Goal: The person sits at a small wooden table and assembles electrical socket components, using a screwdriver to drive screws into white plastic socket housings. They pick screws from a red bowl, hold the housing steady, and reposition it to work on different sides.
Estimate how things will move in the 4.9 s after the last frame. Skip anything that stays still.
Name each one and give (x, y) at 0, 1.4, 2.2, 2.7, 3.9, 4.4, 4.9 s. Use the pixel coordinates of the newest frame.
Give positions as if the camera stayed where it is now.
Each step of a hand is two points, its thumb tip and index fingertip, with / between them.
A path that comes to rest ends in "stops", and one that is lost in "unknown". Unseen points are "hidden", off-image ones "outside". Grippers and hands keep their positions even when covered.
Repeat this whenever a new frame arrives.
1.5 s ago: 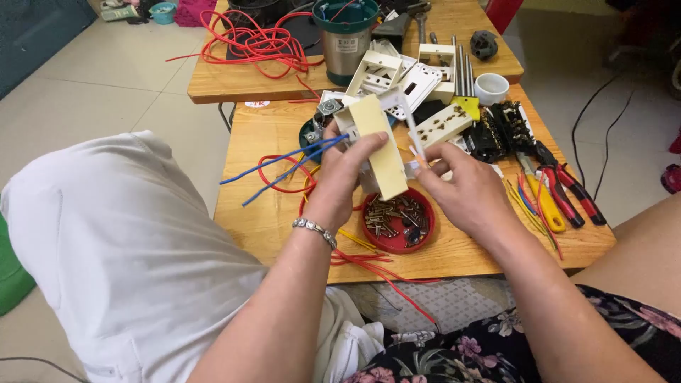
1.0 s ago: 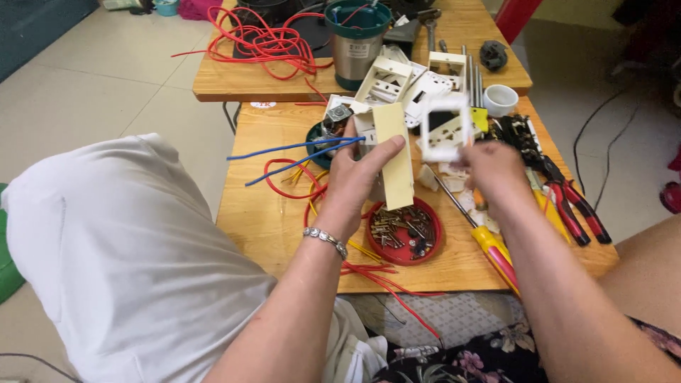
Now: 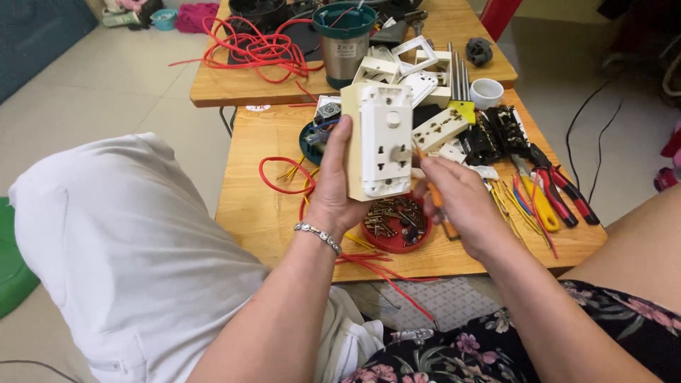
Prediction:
white socket box with blue wires: (380, 141) (414, 186) (391, 150) (383, 146) stops
small orange screwdriver: (436, 198) (457, 240) stops
large yellow and red screwdriver: (476, 231) (476, 231) (476, 231) (480, 221) (442, 259) stops
left hand: (344, 114)/(385, 116) (428, 193)/(400, 142) (406, 178)/(385, 132) (396, 169)/(370, 118) (375, 166)/(370, 124) stops
right hand: (425, 161)/(412, 163) (430, 171)/(442, 149) (467, 220)/(477, 201) (475, 226)/(481, 212) (444, 268)/(430, 239) (447, 268)/(435, 253) (448, 268)/(436, 254)

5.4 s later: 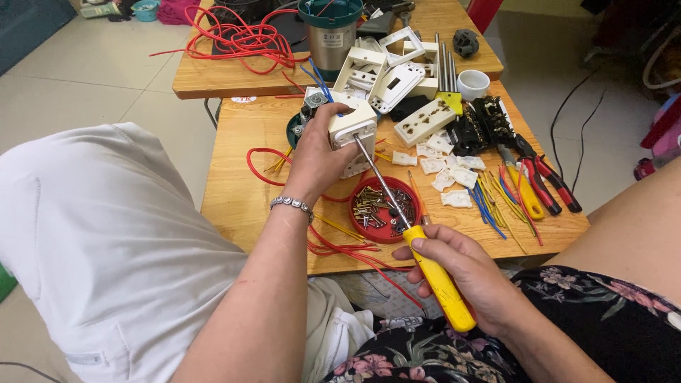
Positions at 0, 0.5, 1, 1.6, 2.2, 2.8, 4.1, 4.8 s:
right hand: (420, 243)/(408, 241) (419, 241)/(406, 249) (442, 246)/(395, 237) (441, 230)/(428, 262) (433, 239)/(417, 220) (439, 244)/(414, 264) (431, 250)/(410, 247) (450, 238)/(409, 240)

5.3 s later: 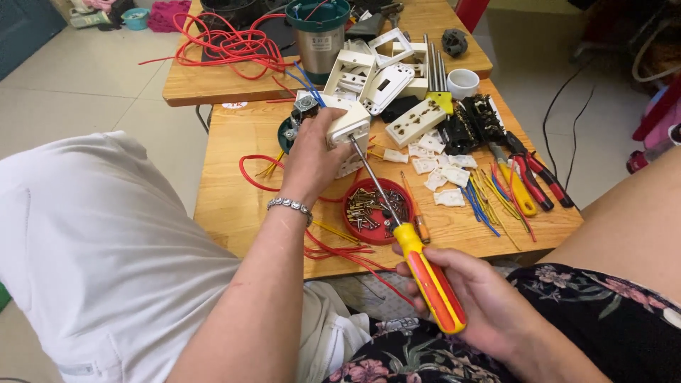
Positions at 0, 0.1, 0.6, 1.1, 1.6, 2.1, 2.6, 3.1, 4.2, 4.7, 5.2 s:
large yellow and red screwdriver: (408, 237) (406, 236) (416, 233) (409, 240) (415, 235) (427, 230) (418, 234) (417, 236) (423, 234) (422, 234) (411, 237)
right hand: (433, 254)/(405, 261) (423, 254)/(400, 258) (439, 245)/(412, 258) (412, 273)/(417, 247) (423, 262)/(419, 236) (428, 260)/(438, 226) (417, 264)/(419, 237) (433, 247)/(411, 244) (423, 261)/(429, 237) (422, 262)/(425, 237) (424, 248)/(405, 252)

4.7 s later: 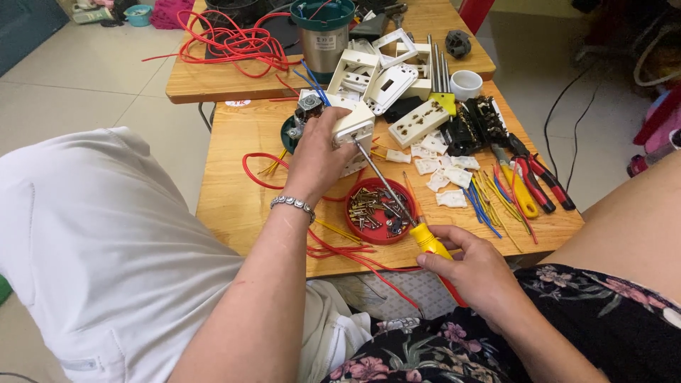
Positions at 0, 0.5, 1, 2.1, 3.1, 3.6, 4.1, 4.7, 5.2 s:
right hand: (423, 262)/(426, 237) (425, 248)/(406, 252) (415, 261)/(418, 228) (422, 257)/(418, 230) (416, 264)/(415, 225) (416, 258)/(410, 232) (425, 254)/(416, 236) (424, 251)/(414, 234) (423, 264)/(415, 238)

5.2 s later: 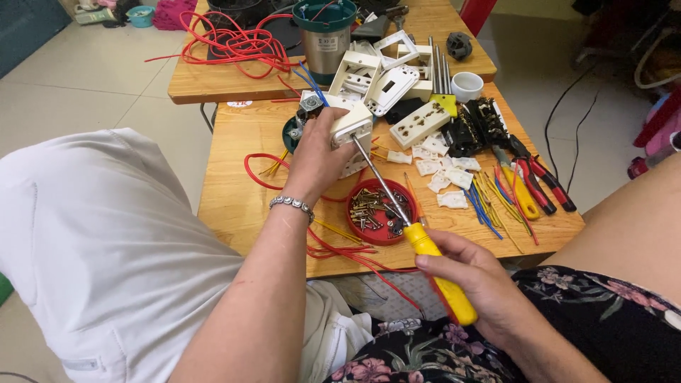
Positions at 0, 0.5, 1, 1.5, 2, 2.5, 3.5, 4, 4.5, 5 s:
large yellow and red screwdriver: (417, 236) (420, 234) (419, 237) (419, 234) (423, 234) (426, 236) (419, 243) (417, 248) (408, 248) (406, 253)
right hand: (423, 263)/(416, 237) (437, 249)/(423, 223) (441, 243)/(404, 248) (445, 247)/(415, 238) (452, 239)/(424, 253) (453, 246)/(426, 247) (428, 257)/(416, 242) (423, 256)/(411, 239) (411, 222)/(381, 227) (391, 209)/(373, 221)

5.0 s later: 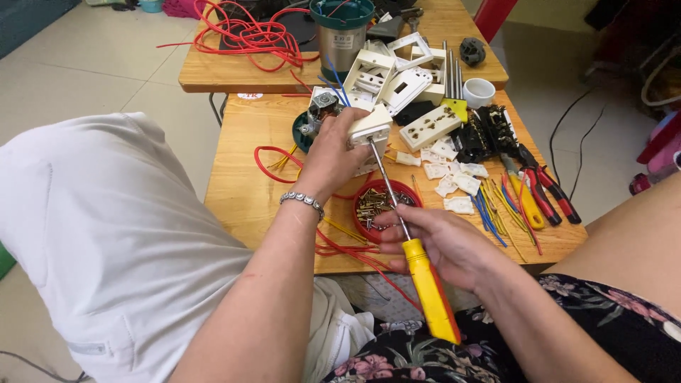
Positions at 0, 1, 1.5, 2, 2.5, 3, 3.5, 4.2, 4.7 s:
small orange screwdriver: (417, 193) (417, 193) (417, 193) (417, 193) (417, 193) (456, 159) (431, 178) (417, 188) (415, 187)
large yellow and red screwdriver: (414, 251) (448, 232) (449, 218) (419, 172) (425, 171) (419, 157) stops
right hand: (400, 207)/(380, 219) (423, 179)/(414, 190) (435, 189)/(438, 186) (423, 190)/(427, 192) (426, 197)/(430, 198) (436, 140)/(431, 140) (410, 181)/(412, 165) (406, 183)/(398, 175) (408, 180)/(397, 176)

